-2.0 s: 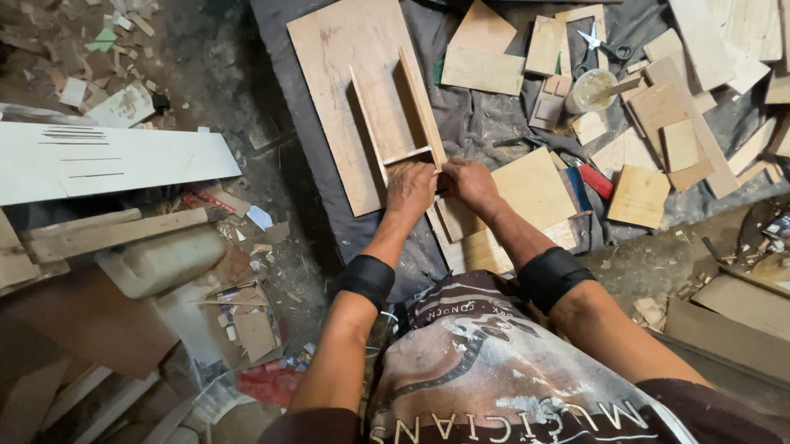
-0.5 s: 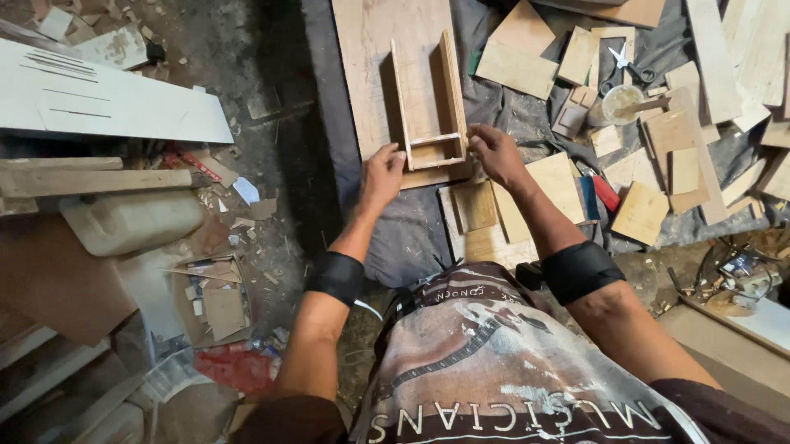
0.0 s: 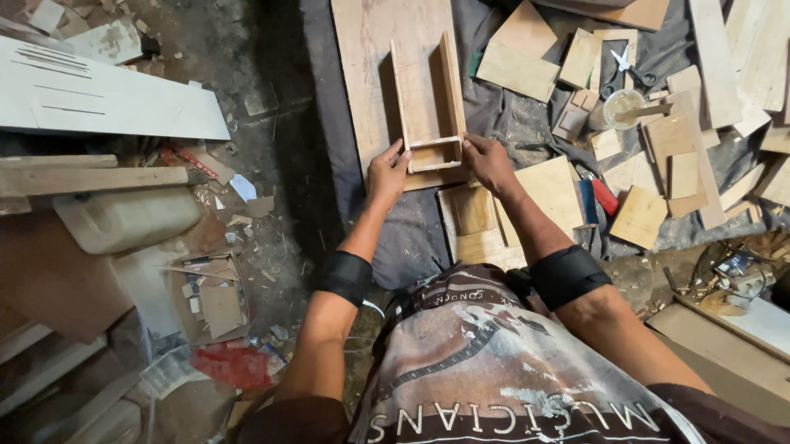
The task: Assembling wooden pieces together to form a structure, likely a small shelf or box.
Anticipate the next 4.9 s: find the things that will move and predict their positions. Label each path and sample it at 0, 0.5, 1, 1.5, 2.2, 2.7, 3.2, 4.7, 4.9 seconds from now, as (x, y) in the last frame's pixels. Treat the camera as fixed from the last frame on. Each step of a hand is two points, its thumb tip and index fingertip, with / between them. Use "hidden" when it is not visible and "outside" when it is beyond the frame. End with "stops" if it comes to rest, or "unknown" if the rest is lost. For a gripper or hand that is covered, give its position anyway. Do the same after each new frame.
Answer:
left hand: (409, 153)/(399, 141) (408, 153)/(399, 140) (407, 154)/(398, 139) (410, 153)/(408, 134) (424, 168)/(421, 150) (440, 167)/(442, 166) (439, 166)/(441, 165) (442, 166)/(441, 157) (450, 181)/(437, 159)
right hand: (464, 140)/(455, 139) (462, 140)/(456, 135) (463, 140)/(463, 133) (454, 147)/(445, 125) (476, 147)/(462, 127) (457, 172)/(452, 146) (457, 175)/(452, 147) (458, 175)/(451, 145) (458, 170)/(465, 137)

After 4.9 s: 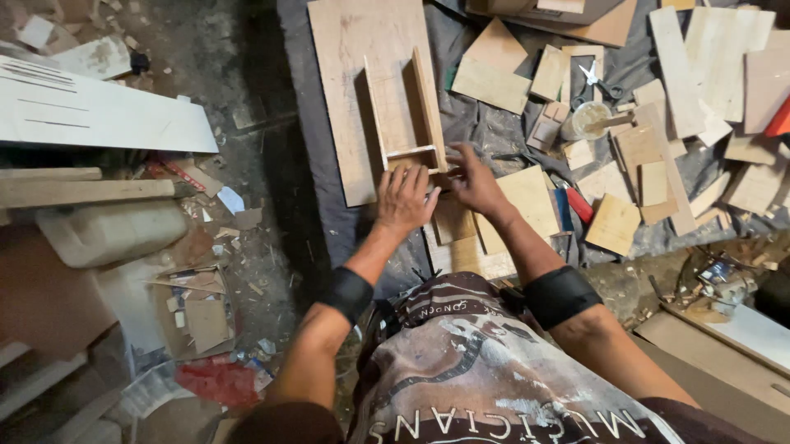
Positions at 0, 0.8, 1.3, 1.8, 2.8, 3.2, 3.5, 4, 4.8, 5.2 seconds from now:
large yellowish square plywood panel: (521, 206) (521, 206) (521, 206) (521, 206) (521, 206) (521, 206) (539, 233) (548, 242) (508, 263) (473, 253)
small square plywood piece: (614, 224) (614, 224) (614, 224) (614, 224) (614, 224) (633, 222) (657, 231) (626, 237) (617, 225) (617, 225)
left hand: (437, 190)/(424, 168) (387, 166)/(379, 152) (369, 184)/(356, 167) (378, 267)/(378, 243) (489, 307)/(481, 276) (551, 278)/(544, 258) (570, 276)/(567, 240) (567, 265)/(573, 233) (509, 272)/(499, 250) (443, 246)/(437, 232)
right hand: (445, 179)/(451, 147) (437, 152)/(438, 165) (462, 152)/(458, 159) (467, 247)/(457, 236) (686, 284)/(710, 256) (705, 276)/(709, 249) (752, 250)/(742, 238) (722, 256)/(709, 249) (584, 272)/(576, 244) (528, 255)/(520, 220)

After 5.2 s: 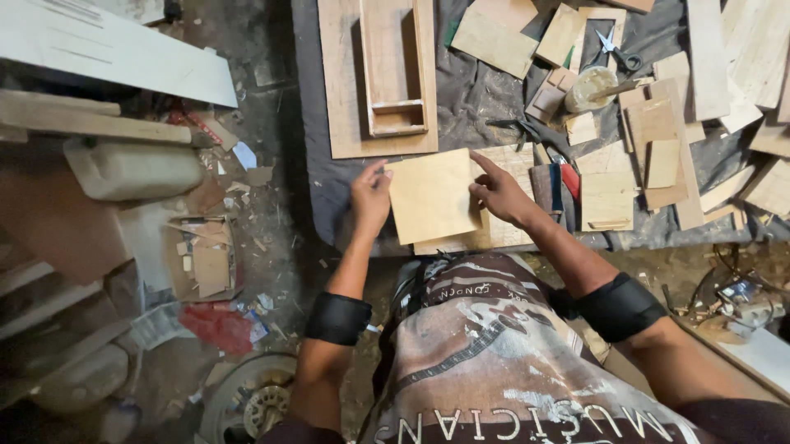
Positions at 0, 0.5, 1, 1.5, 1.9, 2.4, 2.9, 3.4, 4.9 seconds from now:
rectangular pale plywood strip: (494, 43) (494, 43) (494, 43) (494, 43) (494, 43) (494, 43) (494, 43) (480, 86) (449, 106)
large yellowish square plywood panel: (433, 196) (451, 186) (450, 182) (456, 178) (459, 174) (459, 174) (495, 196) (507, 183) (507, 183)
small square plywood piece: (607, 201) (607, 201) (607, 201) (607, 201) (588, 193) (568, 194) (613, 191) (632, 150) (632, 150)
left hand: (391, 175)/(388, 162) (412, 158)/(402, 138) (408, 167)/(406, 149) (423, 175)/(418, 155) (411, 174)/(407, 168) (409, 175)/(407, 173) (491, 189)/(489, 177) (512, 59)/(522, 32) (402, 122)/(394, 113)
right hand: (471, 188)/(469, 152) (472, 180)/(476, 162) (475, 175)/(480, 156) (484, 172)/(493, 155) (544, 174)/(563, 160) (571, 213)/(622, 183) (645, 206)/(651, 179) (677, 266)/(691, 245) (463, 123)/(451, 73)

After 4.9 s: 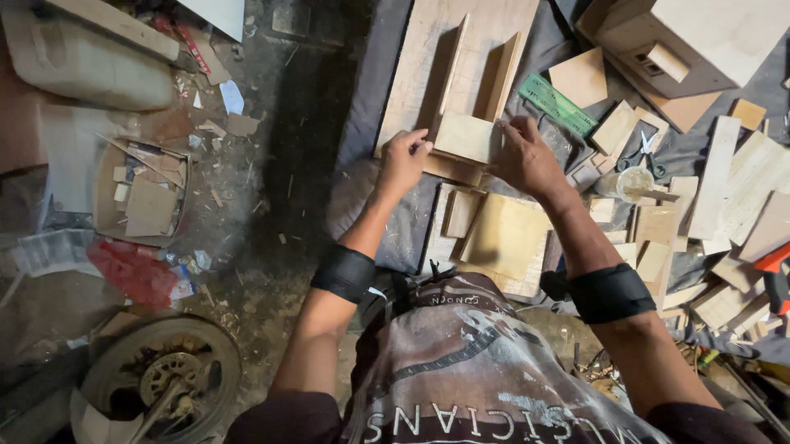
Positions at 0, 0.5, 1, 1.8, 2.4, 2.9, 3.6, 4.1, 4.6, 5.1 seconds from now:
rectangular pale plywood strip: (467, 137) (463, 139) (462, 142) (460, 146) (460, 147) (466, 153) (463, 153) (447, 142) (446, 159) (442, 149)
left hand: (430, 144)/(426, 131) (432, 154)/(431, 134) (434, 153)/(434, 136) (433, 150)/(431, 135) (435, 148)/(432, 133) (440, 141)/(435, 127) (422, 137)/(420, 128) (454, 157)/(455, 150) (444, 152)/(450, 136) (434, 130)/(434, 118)
right hand: (489, 171)/(500, 121) (486, 170)/(494, 122) (485, 174)/(495, 121) (482, 177)/(491, 124) (479, 177)/(492, 123) (494, 185)/(519, 129) (501, 183)/(517, 131) (463, 203)/(494, 153) (490, 164)/(486, 152) (484, 174)/(486, 172)

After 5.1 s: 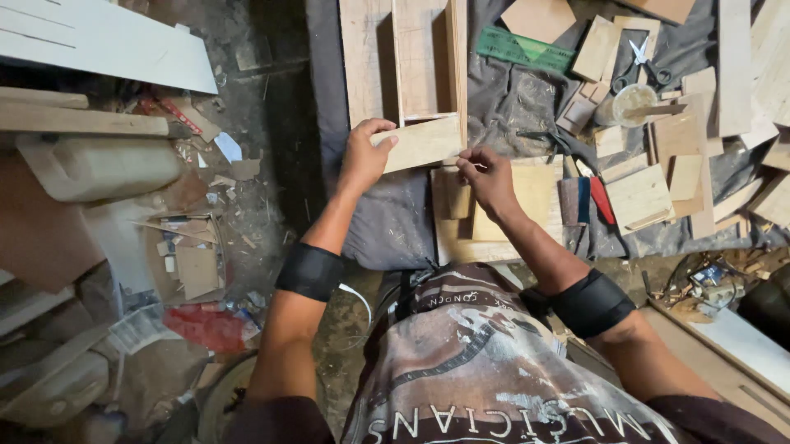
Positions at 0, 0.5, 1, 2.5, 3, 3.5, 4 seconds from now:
left hand: (395, 138)/(391, 126) (393, 126)/(396, 123) (392, 129)/(393, 125) (420, 171)/(424, 132) (419, 170)/(423, 131) (415, 173)/(424, 131) (405, 174)/(411, 124)
right hand: (460, 161)/(462, 158) (461, 150)/(464, 130) (461, 144)/(462, 130) (462, 145)/(463, 132) (454, 166)/(448, 110) (458, 166)/(446, 118) (459, 161)/(447, 119)

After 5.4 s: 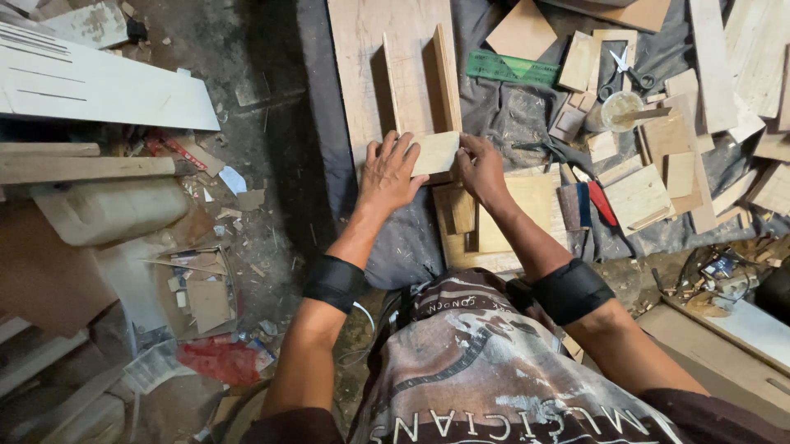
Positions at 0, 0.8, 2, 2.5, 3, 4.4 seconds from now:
rectangular pale plywood strip: (425, 154) (434, 153) (406, 164) (406, 164) (401, 156) (397, 152)
left hand: (426, 179)/(416, 147) (432, 177)/(423, 144) (478, 231)/(471, 219) (379, 209)/(368, 206) (349, 175)/(347, 169) (351, 169)/(353, 161)
right hand: (462, 152)/(459, 136) (486, 182)/(488, 167) (600, 195)/(601, 185) (596, 196)/(593, 190) (463, 159)/(459, 136) (453, 157)/(448, 132)

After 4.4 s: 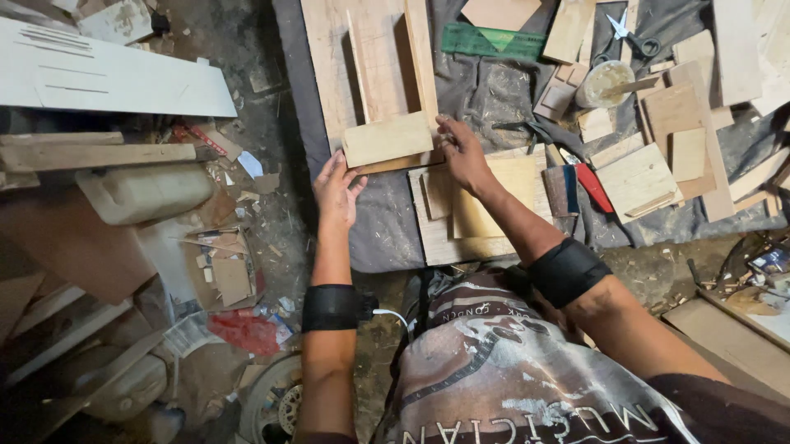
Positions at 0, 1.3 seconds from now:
rectangular pale plywood strip: (388, 139) (403, 142)
left hand: (341, 157)/(346, 150) (402, 145)/(396, 121)
right hand: (445, 143)/(438, 118) (425, 131)/(423, 116)

